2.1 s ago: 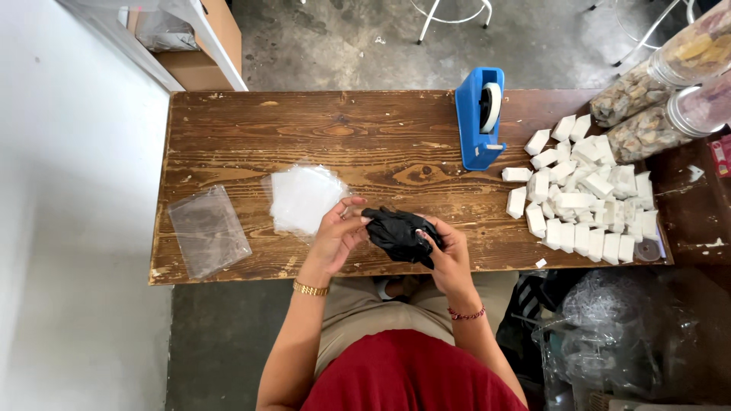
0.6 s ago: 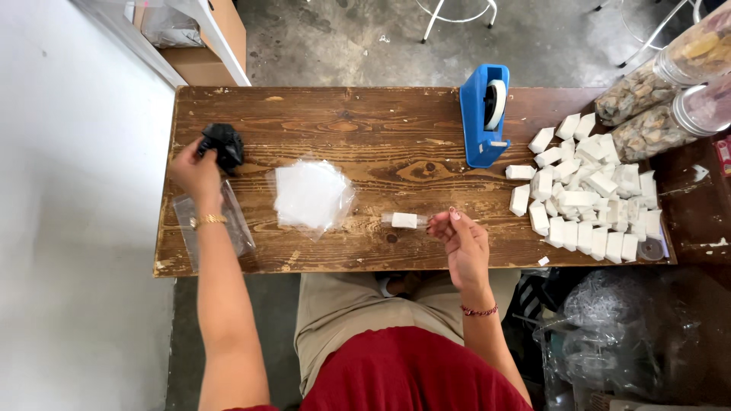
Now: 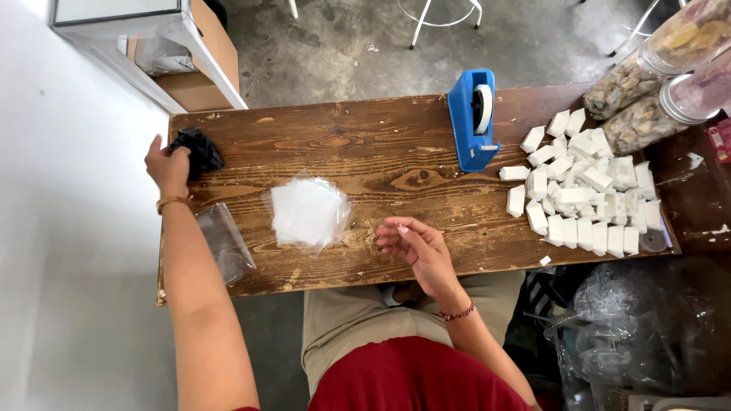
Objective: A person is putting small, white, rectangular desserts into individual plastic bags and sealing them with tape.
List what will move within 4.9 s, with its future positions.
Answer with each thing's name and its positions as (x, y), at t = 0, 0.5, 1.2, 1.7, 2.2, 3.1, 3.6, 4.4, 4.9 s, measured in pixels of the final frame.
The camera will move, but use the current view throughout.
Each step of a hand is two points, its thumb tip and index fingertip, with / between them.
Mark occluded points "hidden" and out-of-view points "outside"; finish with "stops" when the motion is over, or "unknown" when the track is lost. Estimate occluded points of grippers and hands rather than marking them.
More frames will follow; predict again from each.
left hand: (186, 151)/(163, 137) (375, 230)/(376, 220) (403, 244)/(398, 227) (403, 243)/(402, 231) (401, 240)/(401, 227) (399, 241)/(400, 231) (397, 240)/(400, 235) (399, 239)/(397, 227) (394, 237)/(396, 233)
right hand: (402, 227)/(386, 220) (418, 227)/(425, 207) (408, 235)/(410, 225) (408, 235)/(410, 231) (407, 237)/(410, 234) (467, 277)/(478, 276) (474, 278)/(495, 258) (402, 233)/(405, 212) (404, 234)/(403, 228)

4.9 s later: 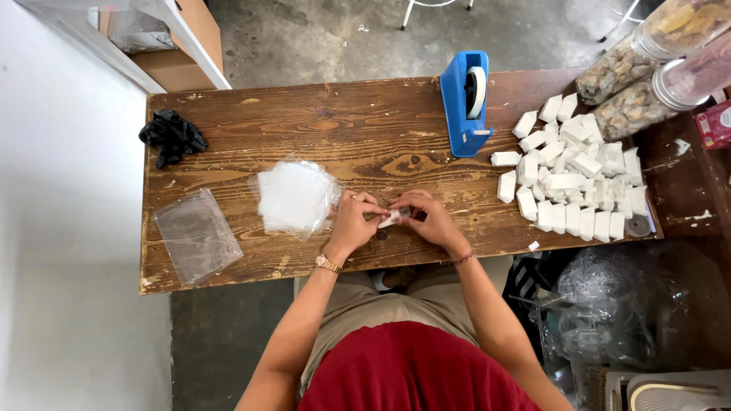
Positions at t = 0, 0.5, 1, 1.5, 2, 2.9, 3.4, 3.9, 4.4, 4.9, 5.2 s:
piece of clear tape: hidden hidden hidden (476, 131) (477, 155) (386, 215) (386, 220) (389, 221) hidden hidden hidden
right hand: (395, 217)/(394, 211) (393, 225)/(393, 218) (427, 187)/(426, 189) (481, 121)/(483, 126) (479, 159)/(477, 162) (390, 206)/(391, 207) (395, 219)/(398, 223) (400, 218)/(404, 224) (402, 218)/(412, 214) (408, 210)/(410, 208) (403, 254)/(393, 224)

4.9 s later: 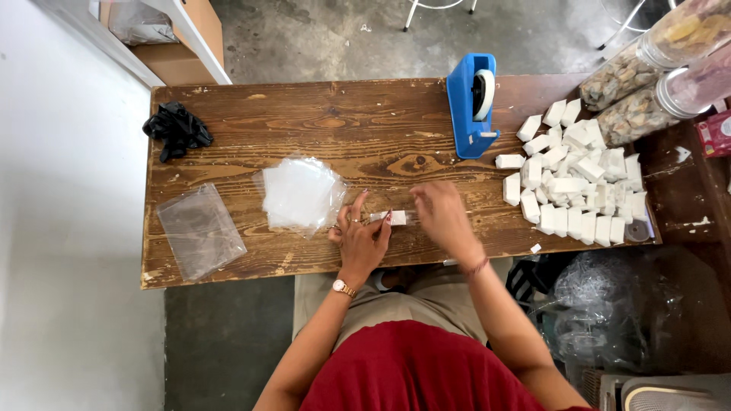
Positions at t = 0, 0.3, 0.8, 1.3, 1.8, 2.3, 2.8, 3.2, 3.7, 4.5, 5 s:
white dessert in clear wrapper: (394, 218) (396, 216) (392, 217) (391, 217) (395, 215) (336, 143) (250, 120) stops
left hand: (387, 221)/(387, 226) (386, 220)/(389, 226) (385, 219)/(390, 215) (336, 226)/(347, 217) (390, 225)/(398, 186) (336, 157)/(337, 115) (249, 132)/(244, 99) (311, 191)/(292, 179) (309, 193)/(309, 183) (386, 222)/(388, 222) (388, 231)/(367, 217)
right hand: (412, 209)/(414, 207) (406, 253)/(397, 222) (406, 253)/(393, 222) (398, 247)/(378, 218) (442, 234)/(458, 203) (447, 229)/(466, 206) (449, 225)/(457, 210) (448, 224)/(455, 213) (447, 222)/(455, 211) (409, 227)/(407, 225) (409, 231)/(410, 224)

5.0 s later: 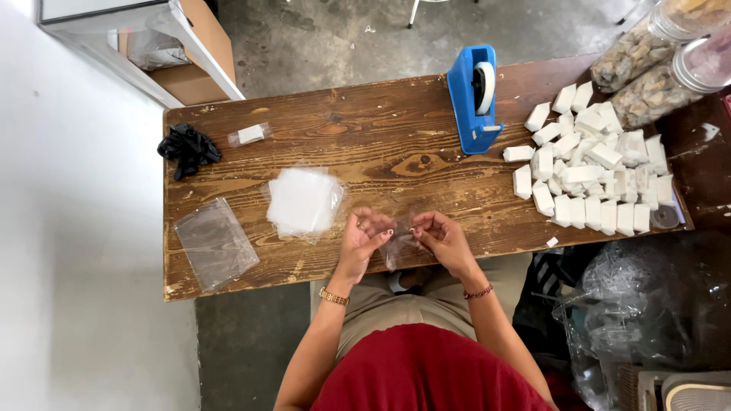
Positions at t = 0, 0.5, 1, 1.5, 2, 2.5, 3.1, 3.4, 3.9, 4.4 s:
white rectangular dessert: (522, 182) (522, 182) (522, 182) (522, 182) (522, 182) (522, 182) (522, 182) (521, 180) (488, 188) (408, 212)
clear plastic wrapper: (401, 243) (402, 246) (403, 261) (396, 256) (424, 241) (386, 202) (390, 208) (394, 221) (397, 236) (391, 216)
clear plastic wrapper: hidden hidden hidden (377, 254) (318, 229) (322, 218) (333, 211) stops
left hand: (391, 233)/(370, 221) (387, 233)/(384, 203) (388, 240)/(383, 240) (384, 223)/(383, 244) (287, 196)/(300, 210) (352, 222)/(349, 215) (393, 254)/(388, 234) (404, 268)/(396, 246) (396, 268)/(399, 266) (397, 252)/(396, 239)
right hand: (414, 231)/(415, 224) (416, 237)/(411, 225) (423, 239)/(406, 228) (400, 230)/(398, 226) (443, 204)/(439, 204) (393, 227)/(388, 229) (403, 227)/(402, 222) (506, 192)/(530, 180) (485, 200)/(510, 194) (416, 222)/(426, 215)

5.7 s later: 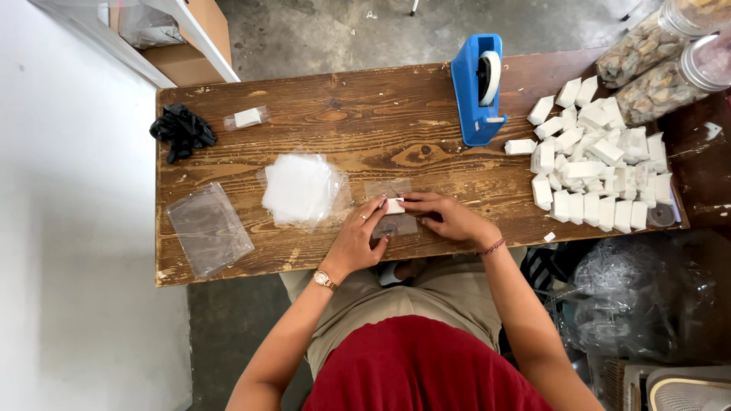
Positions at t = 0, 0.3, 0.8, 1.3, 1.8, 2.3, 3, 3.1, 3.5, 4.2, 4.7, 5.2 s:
white rectangular dessert: (394, 207) (395, 206) (395, 205) (395, 205) (395, 204) (393, 202) (393, 201) (393, 201) (394, 201) (396, 203) (393, 223) (392, 221)
left hand: (390, 240)/(389, 209) (401, 235)/(390, 205) (396, 214)/(389, 205) (380, 225)/(391, 205) (391, 218)/(390, 204) (393, 207)/(389, 193) (390, 201)/(390, 191) (387, 198)/(387, 188) (386, 199)/(387, 194) (363, 200)/(366, 202) (365, 204)/(393, 226) (397, 216)/(391, 206)
right hand: (424, 221)/(399, 204) (411, 215)/(399, 204) (399, 221)/(400, 204) (390, 239)/(395, 204) (411, 214)/(400, 200) (402, 205)/(403, 198) (406, 194)/(413, 180) (406, 194)/(414, 180) (412, 194)/(416, 181) (396, 216)/(396, 197) (394, 232)/(393, 214) (396, 232)/(405, 206)

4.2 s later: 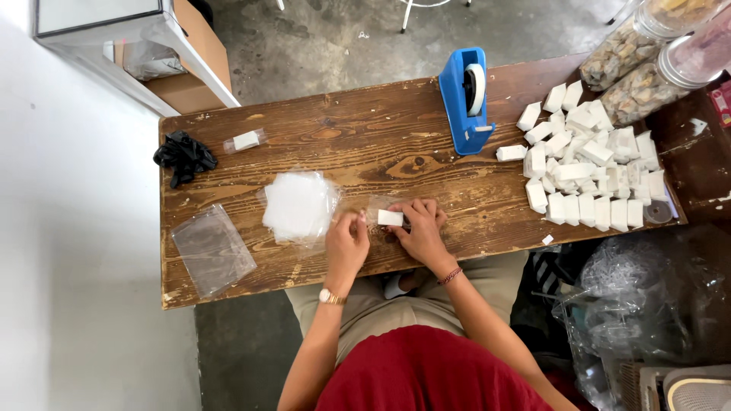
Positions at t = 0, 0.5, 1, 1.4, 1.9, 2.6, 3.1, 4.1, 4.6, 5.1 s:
white rectangular dessert: (391, 218) (389, 237) (388, 236) (398, 215) (402, 219) (395, 218) stops
clear plastic wrapper: (387, 211) (386, 233) (388, 234) (400, 214) (403, 219) (396, 218) stops
piece of clear tape: hidden hidden hidden hidden hidden hidden (477, 126) (481, 153) (386, 205) (394, 220)
left hand: (358, 217)/(362, 218) (361, 221)/(390, 240) (393, 230)/(386, 221) (402, 212)/(401, 208) (394, 221)/(396, 220) (381, 232)/(390, 221) (386, 228)/(394, 224) (383, 224)/(390, 224) (401, 234)/(392, 222) (383, 224)/(386, 232)
right hand: (392, 231)/(392, 212) (392, 246)/(389, 229) (394, 247)/(400, 220) (393, 225)/(412, 196) (395, 229)/(402, 214) (458, 171)/(455, 162) (481, 121)/(484, 125) (487, 153)/(484, 157) (395, 197)/(392, 199) (402, 219)/(405, 226)

